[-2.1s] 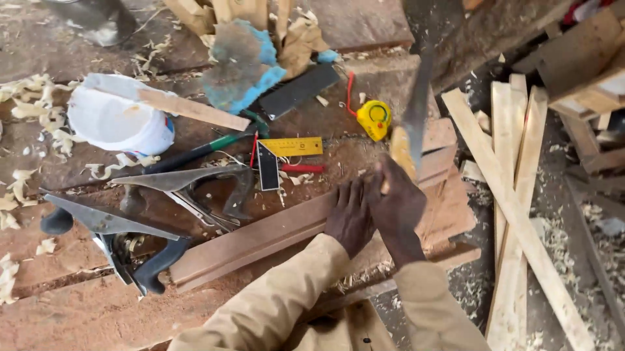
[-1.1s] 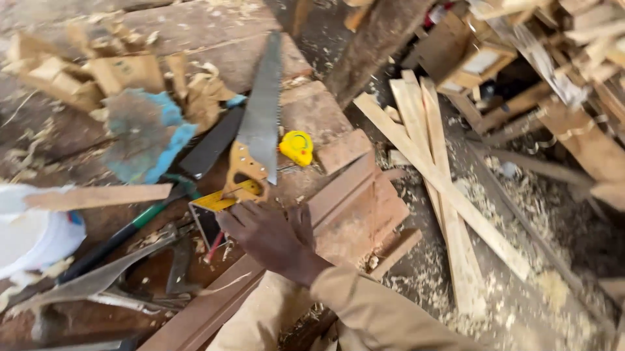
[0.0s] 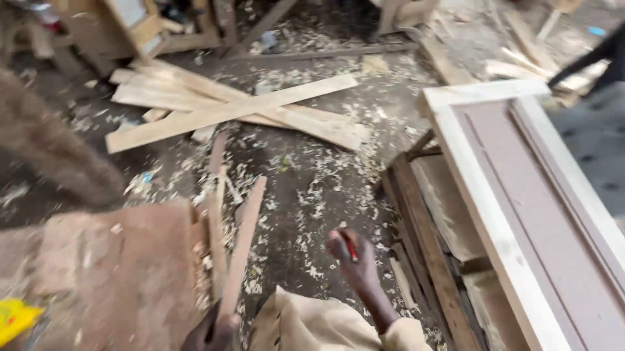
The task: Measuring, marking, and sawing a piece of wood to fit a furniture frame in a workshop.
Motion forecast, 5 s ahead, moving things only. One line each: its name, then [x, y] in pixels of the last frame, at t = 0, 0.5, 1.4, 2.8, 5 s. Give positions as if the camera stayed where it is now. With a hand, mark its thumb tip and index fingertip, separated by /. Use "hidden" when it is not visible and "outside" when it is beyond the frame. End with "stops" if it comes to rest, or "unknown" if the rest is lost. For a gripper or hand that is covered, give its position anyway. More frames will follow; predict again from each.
brown mitred moulding strip: [234, 283] [375, 275] [386, 160] [469, 116] [496, 94]
red pencil: [351, 248] hidden hidden [429, 134] hidden
left hand: [228, 312]/[234, 309] [348, 319]/[332, 278] [375, 185]/[370, 152] [490, 102]/[480, 96] [512, 106]/[506, 103]
right hand: [335, 234]/[330, 245] [454, 237]/[423, 229] [459, 158]/[450, 156] [436, 132]/[425, 131] unknown

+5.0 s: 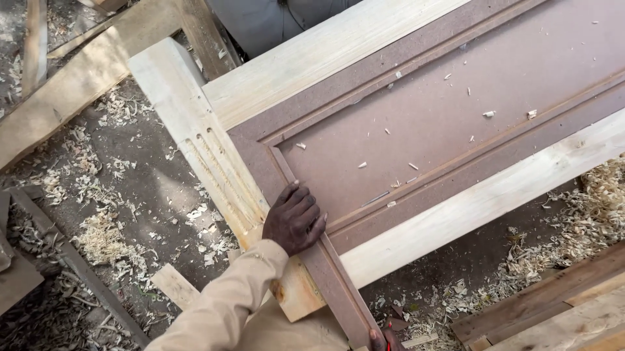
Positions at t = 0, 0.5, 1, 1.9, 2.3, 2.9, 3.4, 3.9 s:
red pencil: hidden hidden [386, 350] outside [408, 339] [382, 289] [373, 277] [376, 274]

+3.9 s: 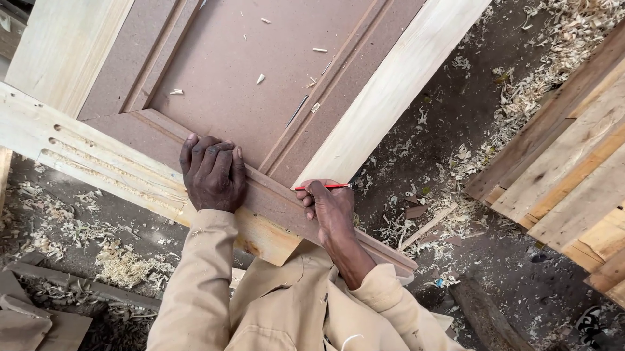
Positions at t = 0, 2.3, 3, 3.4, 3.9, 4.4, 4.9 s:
brown mitred moulding strip: [262, 195] hidden outside outside outside stops
red pencil: [324, 186] hidden outside outside outside outside outside

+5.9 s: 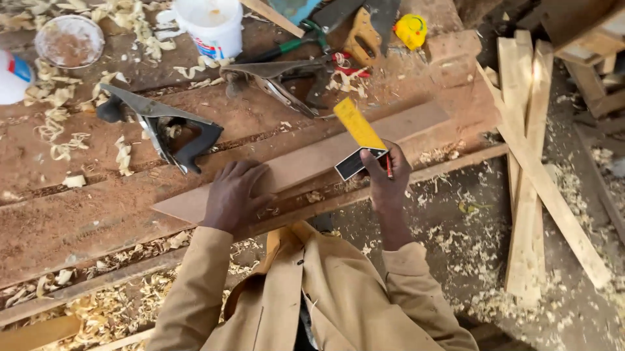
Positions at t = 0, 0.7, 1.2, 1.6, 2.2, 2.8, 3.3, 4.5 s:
brown mitred moulding strip: [308, 163] [293, 174] [293, 174] [294, 172] [295, 171] [295, 171] [291, 172] [285, 176]
red pencil: [389, 164] [323, 200] [350, 189] [344, 187] [337, 180] [332, 178] [310, 159] hidden
yellow and black try square: [363, 139] [290, 181] [292, 182] [293, 182] [292, 181] [294, 180] stops
left hand: [272, 199]/[267, 167] [300, 217]/[292, 179] [305, 215]/[294, 178] [303, 211]/[294, 175] [298, 211]/[295, 173] [297, 209]/[296, 171] [301, 210]/[295, 170] [281, 224]/[260, 177]
right hand: [365, 150]/[372, 147] [307, 195]/[305, 183] [338, 184]/[329, 181] [334, 181]/[324, 179] [326, 178]/[319, 176] [319, 177]/[315, 178] [299, 156]/[296, 154] [314, 221]/[312, 198]

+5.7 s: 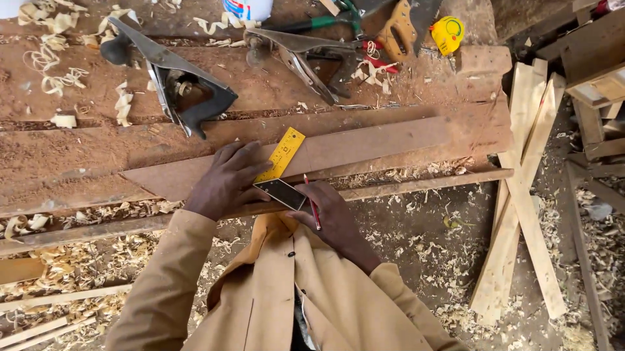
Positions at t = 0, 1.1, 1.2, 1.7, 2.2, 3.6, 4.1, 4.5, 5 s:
brown mitred moulding strip: [298, 156] [277, 162] [276, 162] [315, 160] [378, 152] [381, 151] [382, 149] [383, 150] [378, 154]
red pencil: [312, 203] [319, 136] [319, 138] [327, 188] [375, 188] [385, 191] [385, 192] [398, 188] [402, 152]
yellow and black try square: [276, 168] [269, 170] [270, 169] [313, 166] [359, 164] stops
left hand: [271, 200]/[267, 166] [264, 201]/[261, 166] [264, 202]/[261, 167] [309, 201]/[304, 168] [355, 191]/[352, 157] stops
right hand: [290, 215]/[295, 189] [309, 132]/[307, 135] [308, 134]/[306, 136] [308, 201]/[320, 174] [358, 191]/[368, 175] [368, 198]/[373, 179] [367, 199]/[373, 182] [387, 184]/[388, 170] [400, 146]/[393, 141]

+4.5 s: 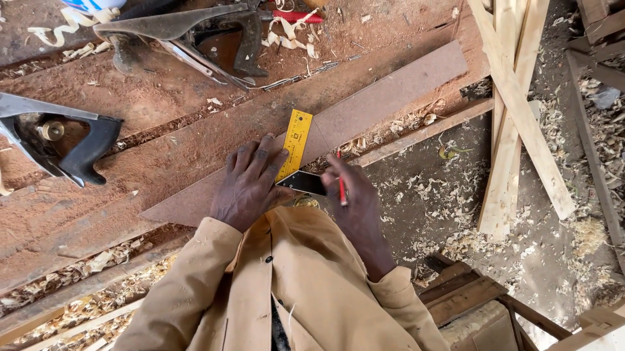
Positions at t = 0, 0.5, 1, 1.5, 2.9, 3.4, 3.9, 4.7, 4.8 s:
brown mitred moulding strip: [314, 136] [310, 143] [308, 144] [308, 144] [316, 150] [330, 130] [347, 110] [357, 115] [359, 112]
red pencil: [341, 178] [335, 134] [337, 134] [336, 140] hidden hidden hidden [187, 106] [187, 106]
yellow and black try square: [293, 156] [292, 158] [292, 158] [292, 159] [296, 153] [158, 116] [130, 106] [145, 100] [145, 100]
left hand: [297, 195]/[285, 152] [295, 197]/[285, 153] [294, 197]/[285, 154] [294, 199]/[285, 155] [294, 190]/[275, 156] [247, 157]/[251, 149] [243, 149]/[237, 138] [273, 166]/[265, 141] [270, 159]/[274, 143]
right hand: [326, 178]/[326, 158] [328, 129]/[322, 124] [329, 129]/[321, 122] [326, 135]/[321, 128] [322, 167]/[334, 145] [232, 133]/[188, 110] [197, 130]/[174, 92] [309, 7]/outside [315, 1]/outside

